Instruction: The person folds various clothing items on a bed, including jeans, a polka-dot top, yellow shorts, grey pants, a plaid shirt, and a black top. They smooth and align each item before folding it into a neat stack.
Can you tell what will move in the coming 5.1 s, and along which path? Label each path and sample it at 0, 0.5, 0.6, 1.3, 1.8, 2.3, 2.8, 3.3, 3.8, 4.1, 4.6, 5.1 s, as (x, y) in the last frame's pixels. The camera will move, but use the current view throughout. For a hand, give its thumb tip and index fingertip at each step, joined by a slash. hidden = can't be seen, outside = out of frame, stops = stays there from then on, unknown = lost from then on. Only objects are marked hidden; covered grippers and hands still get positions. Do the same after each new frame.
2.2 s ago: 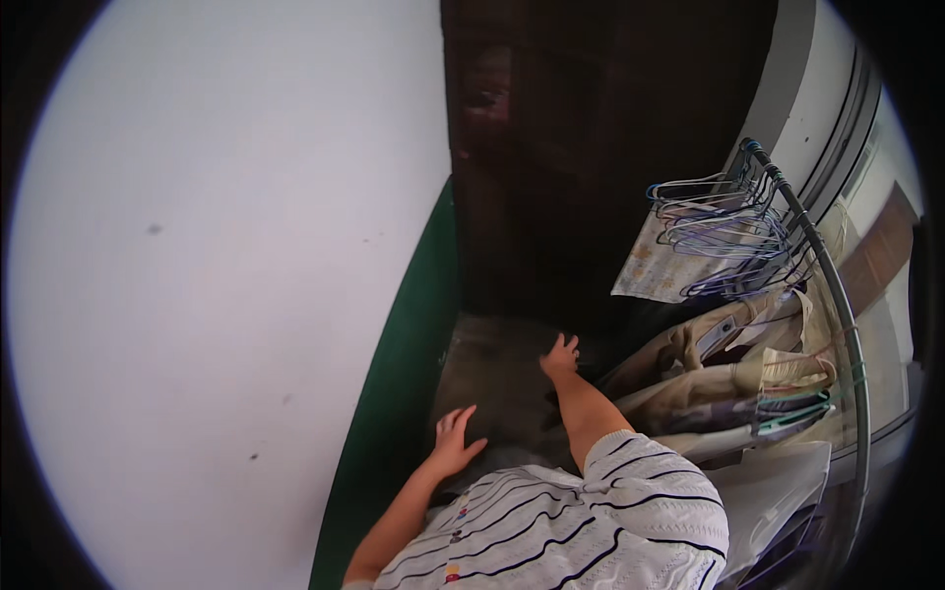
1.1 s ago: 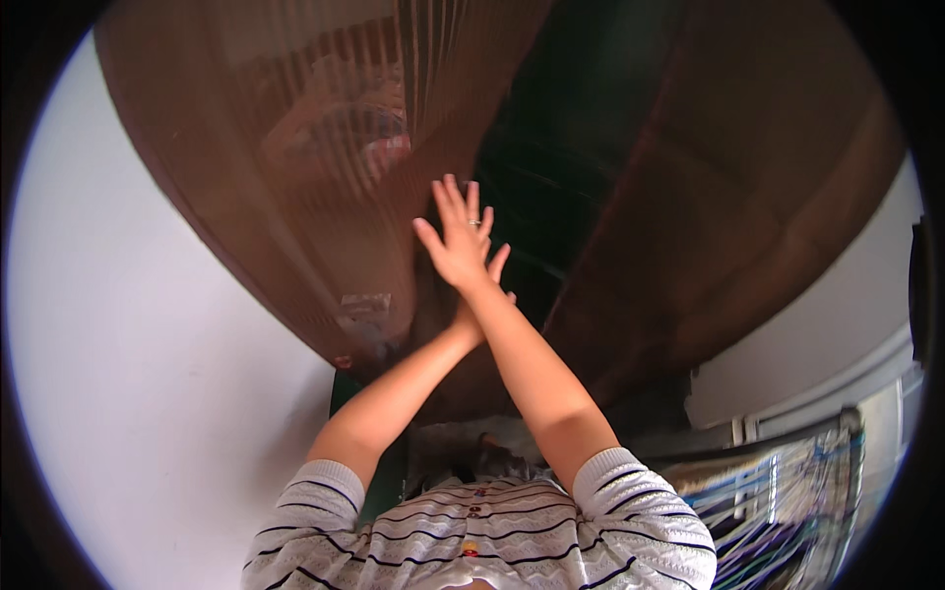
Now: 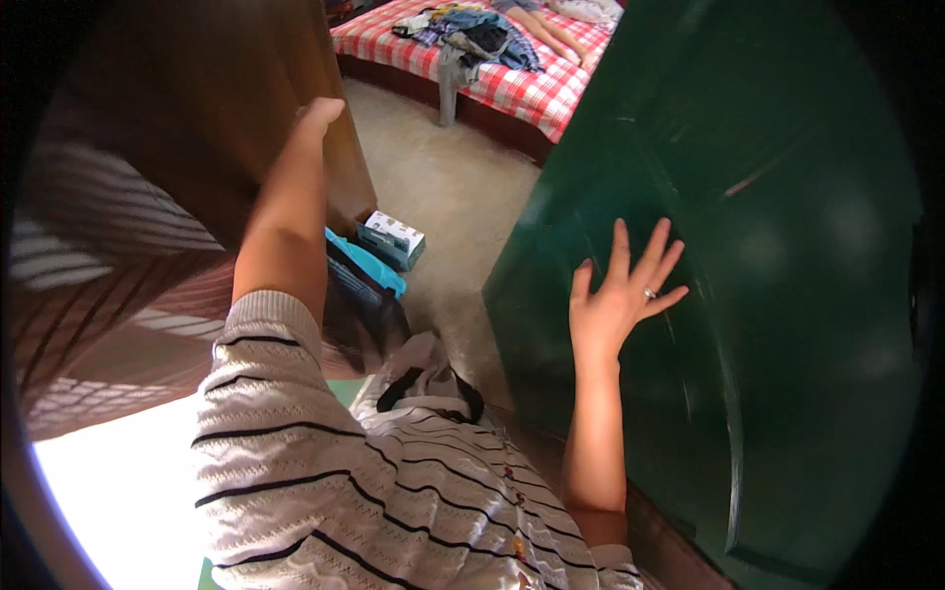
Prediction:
blue denim jeans: (470, 24) (470, 24) (470, 24) (470, 24) (470, 24) (481, 26) outside (541, 2) (538, 27) (539, 19) outside outside
black top: (484, 37) (484, 37) (484, 37) (484, 37) (484, 37) (484, 37) (484, 37) (484, 37) (484, 99) (464, 39) (486, 6) (499, 33)
grey pants: (452, 71) (452, 71) (452, 71) (452, 71) (452, 71) (452, 71) (452, 71) (452, 71) (443, 83) (462, 58) (454, 7) (465, 25)
left hand: (342, 108)/(328, 108) (420, 93)/(414, 90) (414, 112)/(414, 109) (469, 66)/(469, 68) (468, 47)/(467, 48) (467, 39)/(462, 39) outside outside (471, 76)/(460, 76) (463, 5)/(458, 6) outside outside
right hand: (596, 269)/(627, 225) (594, 209)/(596, 201) (605, 227)/(612, 228) (597, 246)/(598, 251) (580, 163)/(580, 166) (537, 67)/(537, 70) (543, 18)/(549, 15) outside (572, 22)/(577, 22) (574, 17)/(583, 16) outside outside

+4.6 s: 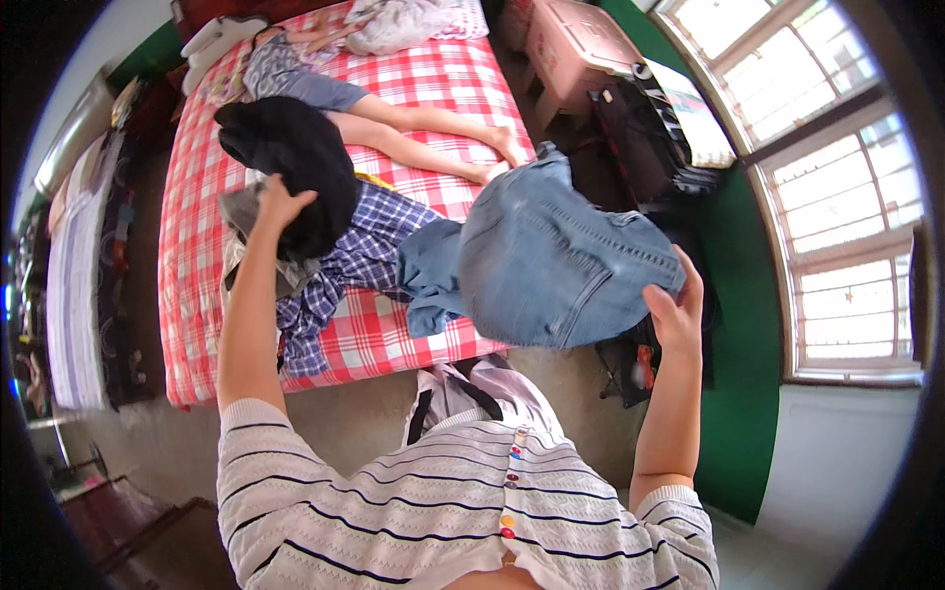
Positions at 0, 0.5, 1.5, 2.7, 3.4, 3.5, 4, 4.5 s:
blue denim jeans: (546, 258) (609, 398) (381, 555) (195, 469) (104, 428) (105, 418) (116, 413) (118, 397)
black top: (295, 162) (352, 184) stops
grey pants: (258, 229) (298, 235) stops
left hand: (310, 189)/(283, 167) (477, 363)/(494, 332) outside/(283, 582) (149, 505)/(148, 506) (101, 466)/(91, 455) (103, 458)/(90, 442) (93, 425)/(82, 401) (61, 410)/(59, 397)
right hand: (644, 294)/(652, 249) (746, 404)/(745, 379) (483, 542)/(479, 528) (205, 436)/(207, 430) (100, 464)/(101, 448) (98, 457)/(101, 438) (84, 416)/(83, 409) (137, 407)/(128, 380)

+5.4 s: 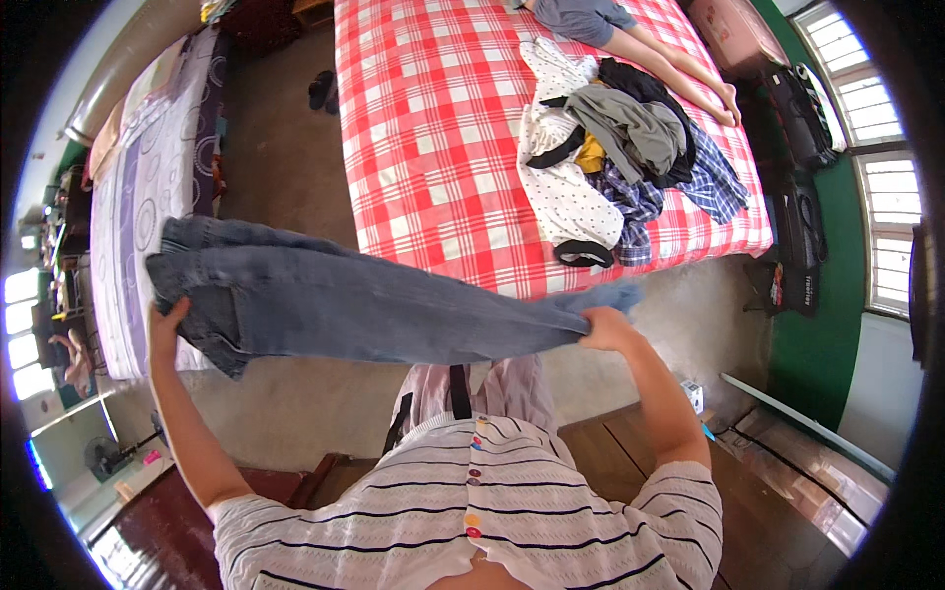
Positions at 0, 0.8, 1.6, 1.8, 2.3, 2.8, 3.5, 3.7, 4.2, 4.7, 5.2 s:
blue denim jeans: (376, 302) (526, 199) (545, 203) (550, 198) (568, 163) (574, 168) (562, 182) (570, 176) (589, 165) (591, 164) (559, 200)
left hand: (178, 300)/(173, 288) (475, 229)/(464, 219) (490, 236)/(488, 240) (496, 236)/(492, 243) (624, 192)/(633, 211) (603, 179)/(612, 193) (582, 133)/(580, 142) (596, 144)/(600, 158) (634, 168)/(625, 174) (665, 160)/(653, 166) (671, 230)/(658, 227)
right hand: (582, 339)/(579, 318) (655, 234)/(666, 237) (667, 218)/(675, 207) (674, 222)/(682, 208) (646, 220)/(658, 190) (685, 192)/(678, 194) (666, 188)/(660, 193) (661, 180)/(661, 193) (667, 145)/(671, 141) (668, 187)/(669, 173) (662, 242)/(654, 242)

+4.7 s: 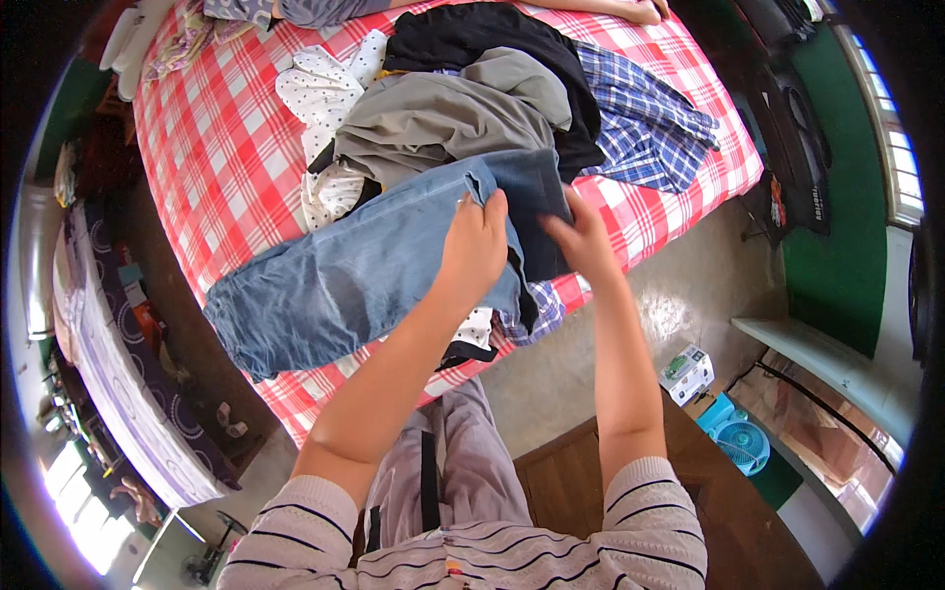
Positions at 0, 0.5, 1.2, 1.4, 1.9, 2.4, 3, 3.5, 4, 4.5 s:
blue denim jeans: (384, 263) (394, 298) (391, 280) (329, 316) (309, 299) (346, 289) (306, 309) (325, 319) (340, 320) (321, 313)
left hand: (502, 203)/(495, 210) (572, 291)/(560, 272) (451, 327)/(430, 294) (372, 333)/(378, 289) (228, 329)/(224, 324) (249, 332)/(231, 316) (321, 270)/(320, 261) (327, 286)/(303, 265) (344, 362)/(312, 328) (271, 338)/(293, 316)
right hand: (543, 226)/(542, 191) (569, 299)/(564, 285) (603, 243)/(606, 232) (438, 319)/(454, 258) (337, 325)/(343, 292) (381, 294)/(398, 282) (349, 355)/(367, 339) (381, 363)/(389, 360) (376, 360)/(382, 341) (252, 359)/(270, 321)

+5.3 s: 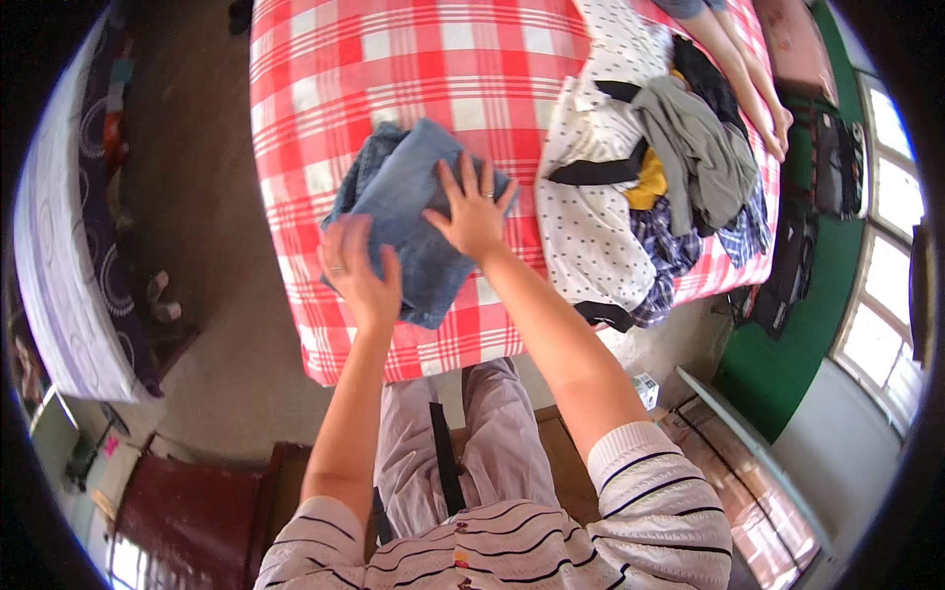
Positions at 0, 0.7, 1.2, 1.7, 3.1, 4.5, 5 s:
blue denim jeans: (416, 221) (388, 234) stops
white polka-dot shorts with black waistband: (594, 243) (585, 241) (750, 384) (691, 547) outside hidden hidden
left hand: (390, 252)/(365, 226) (524, 313)/(541, 274) (683, 400)/(702, 377) (819, 570)/(843, 508) unknown
right hand: (430, 210)/(445, 164) (615, 319)/(621, 305) (781, 426)/(781, 399) (776, 465)/(809, 414) unknown

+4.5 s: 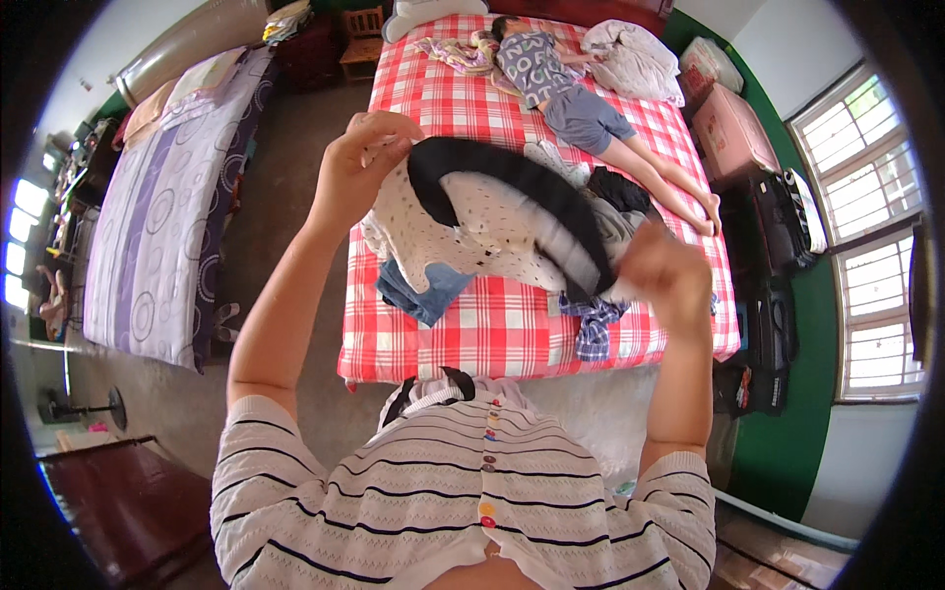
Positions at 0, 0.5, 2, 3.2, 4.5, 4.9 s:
white polka-dot shorts with black waistband: (487, 221) (490, 286) (429, 311) (448, 152) (447, 246) (451, 245)
left hand: (417, 157)/(423, 148) (520, 223)/(523, 203) (389, 316)/(428, 302) (354, 154)/(379, 143) (392, 283)/(403, 268) (401, 309)/(429, 299)
right hand: (628, 284)/(622, 277) (518, 221)/(527, 209) (485, 340)/(475, 328) (542, 177)/(544, 174) (476, 293)/(464, 273) (471, 297)/(451, 284)

